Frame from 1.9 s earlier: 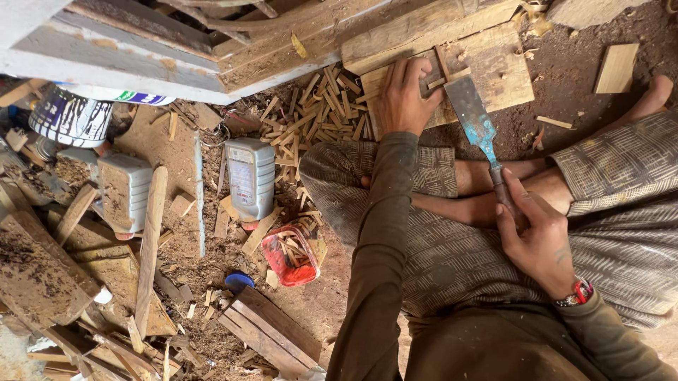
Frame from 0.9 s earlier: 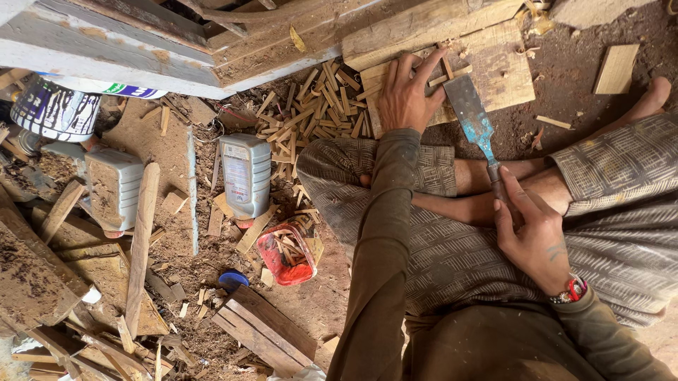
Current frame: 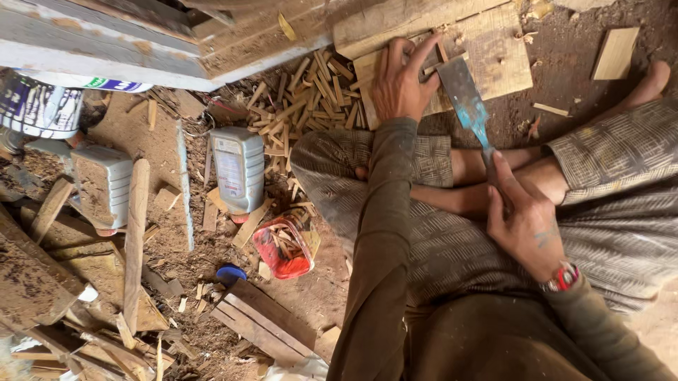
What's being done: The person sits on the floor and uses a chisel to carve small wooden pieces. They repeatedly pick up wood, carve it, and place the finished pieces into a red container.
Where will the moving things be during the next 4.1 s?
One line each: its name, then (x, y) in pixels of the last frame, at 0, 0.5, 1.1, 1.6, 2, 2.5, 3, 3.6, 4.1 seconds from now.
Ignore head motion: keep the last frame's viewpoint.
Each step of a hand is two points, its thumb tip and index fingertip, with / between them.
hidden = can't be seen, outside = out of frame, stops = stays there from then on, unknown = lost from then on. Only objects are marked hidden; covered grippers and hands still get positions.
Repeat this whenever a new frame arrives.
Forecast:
chisel with blue-painted blade: (478, 125) (474, 123) (479, 132) (475, 127) (472, 123) (467, 113) (462, 104) hidden hidden
left hand: (434, 74)/(433, 35) (432, 78)/(433, 39) (434, 75)/(430, 35) (436, 78)/(432, 42) (435, 74)/(429, 36) (431, 78)/(421, 44) (425, 71)/(409, 34) (250, 142)/(211, 124) (204, 187)/(158, 178)
right hand: (494, 192)/(498, 154) (493, 189)/(497, 151) (494, 198)/(500, 159) (492, 189)/(496, 150) (488, 184)/(492, 145) (484, 177)/(487, 139) (480, 170)/(483, 144) (369, 183)/(353, 159) unknown

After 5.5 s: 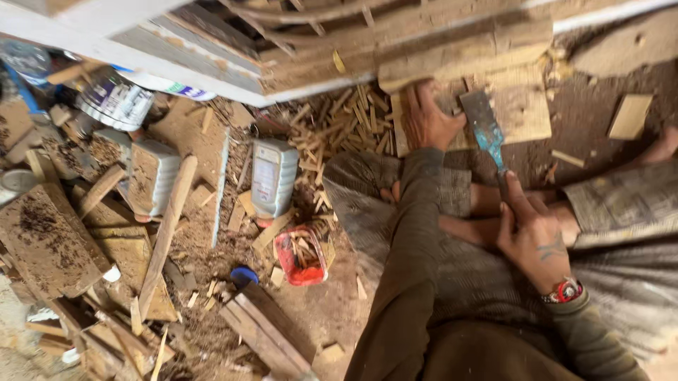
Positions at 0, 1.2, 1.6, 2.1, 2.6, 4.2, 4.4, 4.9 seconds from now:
chisel with blue-painted blade: (494, 148) (490, 137) (497, 130) (593, 167) outside (652, 211) (617, 178) (541, 152)
small wooden stick: (469, 85) hidden hidden (470, 86) (507, 206) (495, 219) (489, 214) (420, 215)
left hand: (464, 105)/(439, 84) (462, 103)/(429, 80) (463, 104)/(436, 80) (455, 95)/(449, 85) (484, 204)/(478, 186) (496, 248)/(497, 220) (492, 254)/(487, 224) (434, 242)/(428, 224)
right hand: (507, 205)/(511, 169) (503, 197)/(508, 161) (502, 184)/(512, 150) (552, 236)/(558, 208) (542, 213)/(593, 196) (514, 240)/(560, 223) (506, 220)/(542, 206) (486, 194)/(511, 183)

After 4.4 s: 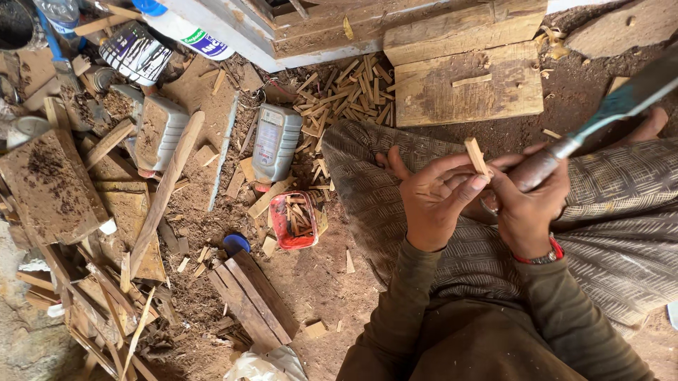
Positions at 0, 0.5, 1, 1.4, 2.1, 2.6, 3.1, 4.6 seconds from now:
chisel with blue-painted blade: (593, 125) (529, 123) (515, 180) (514, 184) (506, 134) (506, 125) (513, 120) (539, 113)
small wooden stick: (477, 158) (414, 153) hidden hidden hidden hidden hidden hidden
small wooden stick: hidden hidden hidden hidden hidden hidden (384, 95) (464, 67)
left hand: (477, 182)/(474, 158) (425, 177)/(420, 163) (257, 268)/(245, 263) (385, 213)/(383, 215) (323, 124)/(318, 117) (345, 99)/(341, 100) (377, 108)/(380, 95) (458, 90)/(457, 77)
right hand: (493, 171)/(526, 157) (478, 164)/(501, 154) (492, 166)/(497, 169) (501, 157)/(501, 164) (471, 171)/(488, 160) (464, 166)/(483, 162) (468, 166)/(486, 159) (489, 163)/(509, 150)

